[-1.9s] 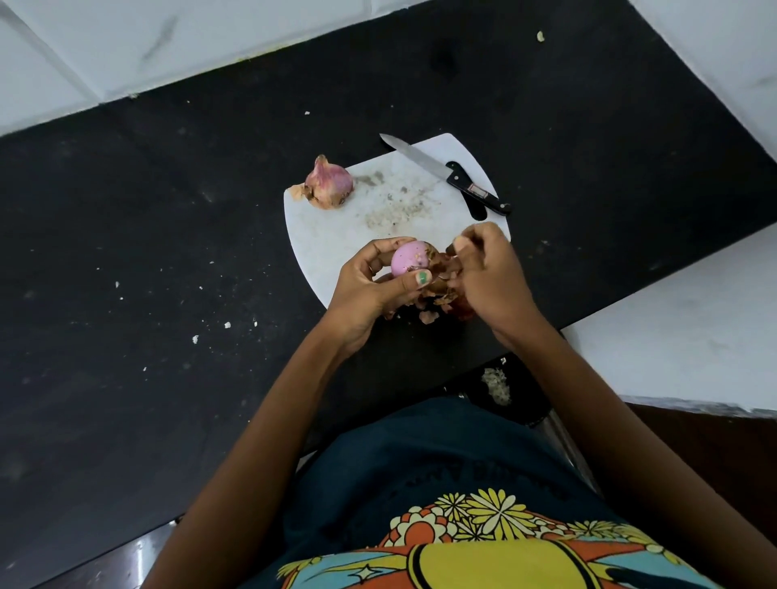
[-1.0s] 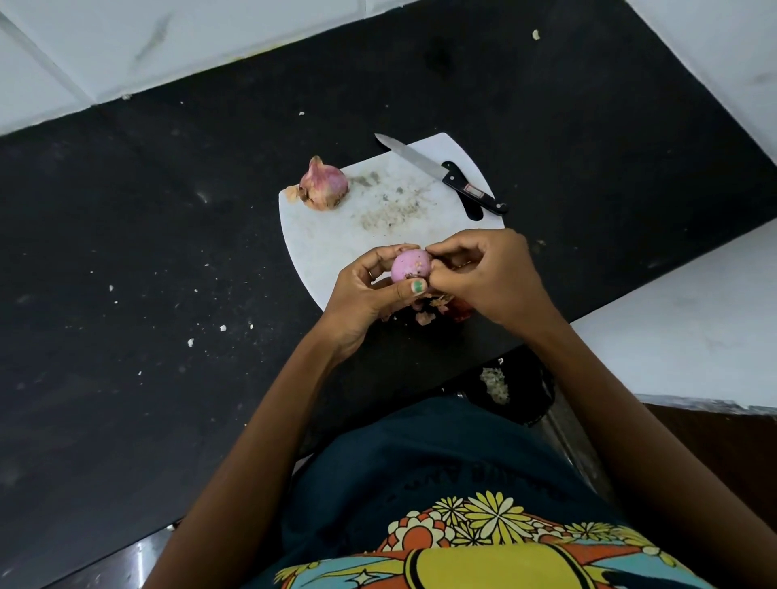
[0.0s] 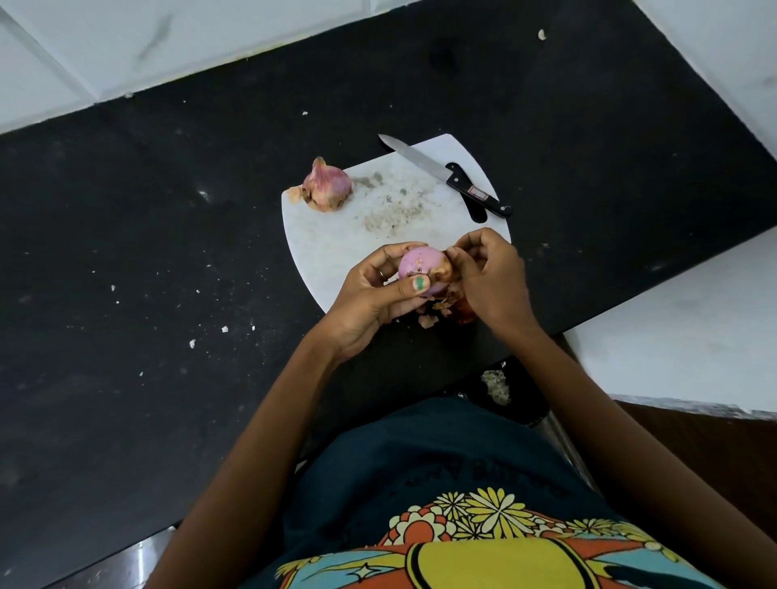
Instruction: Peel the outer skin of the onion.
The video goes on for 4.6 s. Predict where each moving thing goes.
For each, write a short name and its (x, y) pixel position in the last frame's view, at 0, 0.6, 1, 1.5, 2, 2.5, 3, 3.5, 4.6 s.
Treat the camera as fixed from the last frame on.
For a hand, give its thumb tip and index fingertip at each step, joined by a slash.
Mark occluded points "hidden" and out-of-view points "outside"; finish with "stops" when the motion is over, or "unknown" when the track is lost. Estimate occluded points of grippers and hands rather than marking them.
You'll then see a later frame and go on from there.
small pink onion: (424, 268) (411, 263) (411, 269) (415, 263) (401, 266) (399, 266) (394, 252) (420, 258) (349, 240)
left hand: (434, 288)/(428, 250) (421, 278)/(410, 253) (422, 285)/(409, 258) (405, 267)/(411, 249) (391, 247)/(416, 239) (397, 250)/(422, 233) (410, 269)/(384, 213) (427, 275)/(420, 205) (359, 261)/(334, 225)
right hand: (454, 245)/(455, 249) (423, 258)/(426, 248) (428, 269)/(427, 253) (447, 248)/(446, 237) (469, 232)/(473, 220) (476, 240)/(459, 224) (454, 271)/(430, 263) (415, 277)/(424, 233) (350, 263)/(349, 222)

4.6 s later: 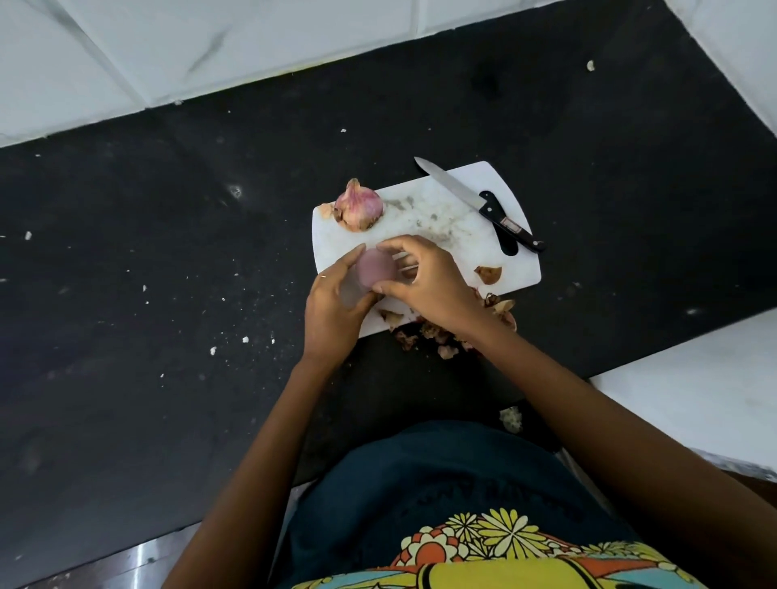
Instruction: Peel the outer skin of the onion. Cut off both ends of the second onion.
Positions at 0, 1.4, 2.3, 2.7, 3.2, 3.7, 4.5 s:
small pink onion: (376, 268) (336, 233) stops
larger red onion: (358, 206) (358, 206) (370, 203) (423, 190) (439, 257) stops
black-handled knife: (480, 204) (480, 204) (480, 204) (480, 204) (480, 204) (478, 202) (483, 224)
pile of brown onion skins: (456, 330) (437, 356) (447, 352) stops
left hand: (383, 285)/(362, 247) (414, 342)/(422, 301) (392, 206)/(361, 188) (423, 193)/(413, 178) (447, 275)/(431, 229) (453, 270)/(429, 226) (449, 275)/(425, 233)
right hand: (375, 287)/(378, 246) (449, 327)/(429, 310) (451, 239)/(437, 233) (431, 203)/(437, 167) (442, 277)/(454, 234) (489, 220)/(485, 197) (502, 252)/(499, 228)

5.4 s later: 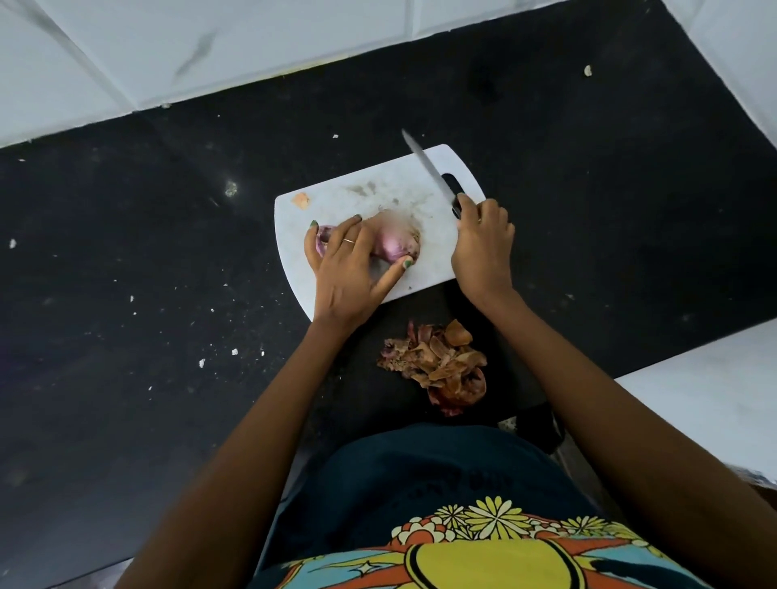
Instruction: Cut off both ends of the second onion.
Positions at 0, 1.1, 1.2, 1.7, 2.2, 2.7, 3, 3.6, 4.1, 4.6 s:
black-handled knife: (450, 196) (438, 255) (439, 257) (434, 250) (435, 249) (436, 255) (438, 254) (439, 257) (438, 258) (443, 271)
left hand: (403, 254)/(380, 214) (414, 259)/(391, 210) (414, 258)/(392, 210) (414, 260)/(392, 215) (413, 249)/(391, 206) (408, 254)/(390, 210) (414, 252)/(393, 210) (413, 249)/(395, 208) (416, 245)/(397, 206) (409, 259)/(388, 215)
right hand: (472, 226)/(468, 192) (445, 265)/(435, 218) (446, 267)/(438, 220) (445, 269)/(436, 217) (446, 268)/(434, 217) (447, 280)/(436, 224) (452, 277)/(439, 221) (455, 290)/(443, 227) (451, 290)/(442, 228) (452, 294)/(441, 241)

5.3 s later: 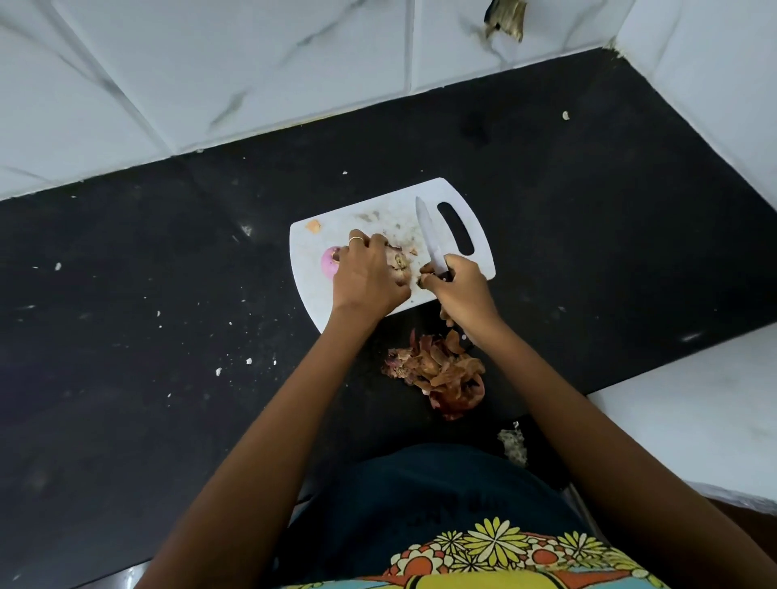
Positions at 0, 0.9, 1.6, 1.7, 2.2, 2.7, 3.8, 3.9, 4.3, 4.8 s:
black-handled knife: (439, 267) (444, 254) (429, 262) (428, 265) (428, 264) (425, 265) (465, 272) (476, 265) (462, 260) (451, 268)
left hand: (409, 279)/(379, 238) (407, 275)/(379, 235) (411, 285)/(388, 240) (411, 285)/(388, 239) (409, 282)/(387, 240) (415, 282)/(393, 241) (415, 287)/(378, 241) (414, 288)/(381, 246) (413, 292)/(378, 256) (412, 282)/(386, 237)
right hand: (424, 276)/(426, 277) (441, 254)/(437, 276) (433, 275)/(420, 233) (434, 277)/(421, 234) (436, 284)/(422, 237) (432, 280)/(416, 232) (463, 280)/(468, 236) (470, 269)/(475, 236) (458, 265)/(463, 248) (412, 246)/(409, 244)

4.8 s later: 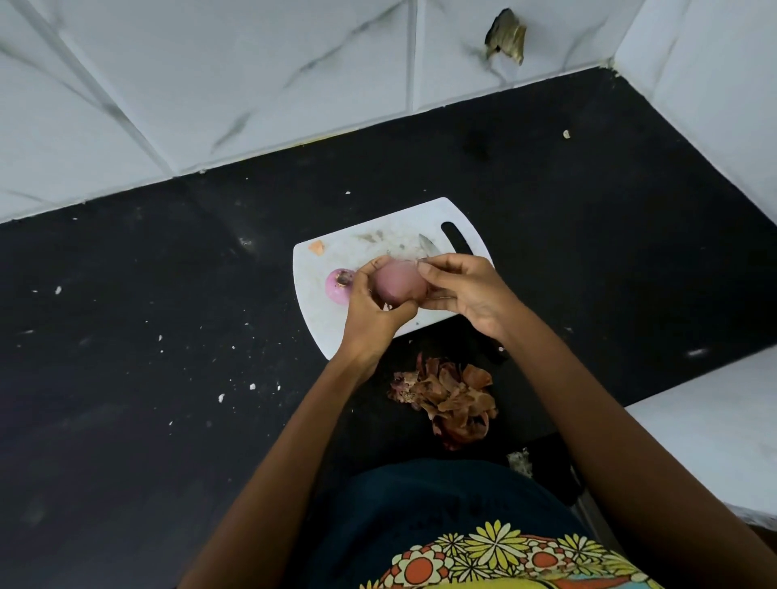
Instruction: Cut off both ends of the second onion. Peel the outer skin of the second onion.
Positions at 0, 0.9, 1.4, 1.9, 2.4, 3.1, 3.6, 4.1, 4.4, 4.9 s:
larger red onion: (398, 282) (398, 283) (404, 288) (407, 302) (398, 309) (402, 308) (391, 305) (398, 304) (396, 308) (392, 300)
left hand: (419, 307)/(392, 261) (412, 319)/(403, 255) (424, 317)/(406, 263) (411, 339)/(409, 277) (395, 345)/(395, 289) (401, 344)/(401, 289) (402, 323)/(402, 282) (400, 335)/(404, 283) (416, 339)/(408, 277) (401, 333)/(394, 275)
right hand: (418, 270)/(415, 267) (410, 258)/(404, 257) (417, 279)/(415, 271) (443, 261)/(442, 260) (429, 344)/(432, 332) (419, 274)/(419, 274) (433, 315)/(438, 293) (411, 292)/(409, 284) (421, 281)/(418, 285) (440, 326)/(444, 329)

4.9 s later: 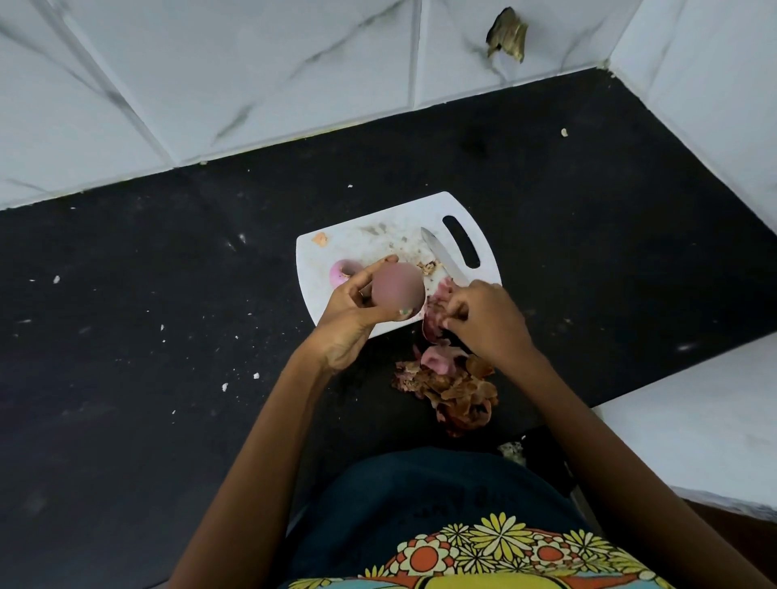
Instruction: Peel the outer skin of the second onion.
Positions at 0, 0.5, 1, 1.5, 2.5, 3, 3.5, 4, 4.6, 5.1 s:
left hand: (407, 321)/(399, 265) (421, 325)/(411, 266) (414, 329)/(410, 270) (418, 330)/(418, 274) (422, 322)/(414, 270) (413, 328)/(414, 269) (414, 334)/(418, 275) (419, 331)/(409, 273) (414, 330)/(416, 278) (408, 330)/(408, 277)
right hand: (443, 316)/(447, 318) (417, 285)/(419, 272) (418, 297)/(420, 282) (435, 286)/(433, 286) (427, 281)/(424, 276) (452, 297)/(436, 289) (423, 295)/(420, 271) (418, 288)/(421, 277) (443, 290)/(426, 273) (420, 300)/(421, 279)

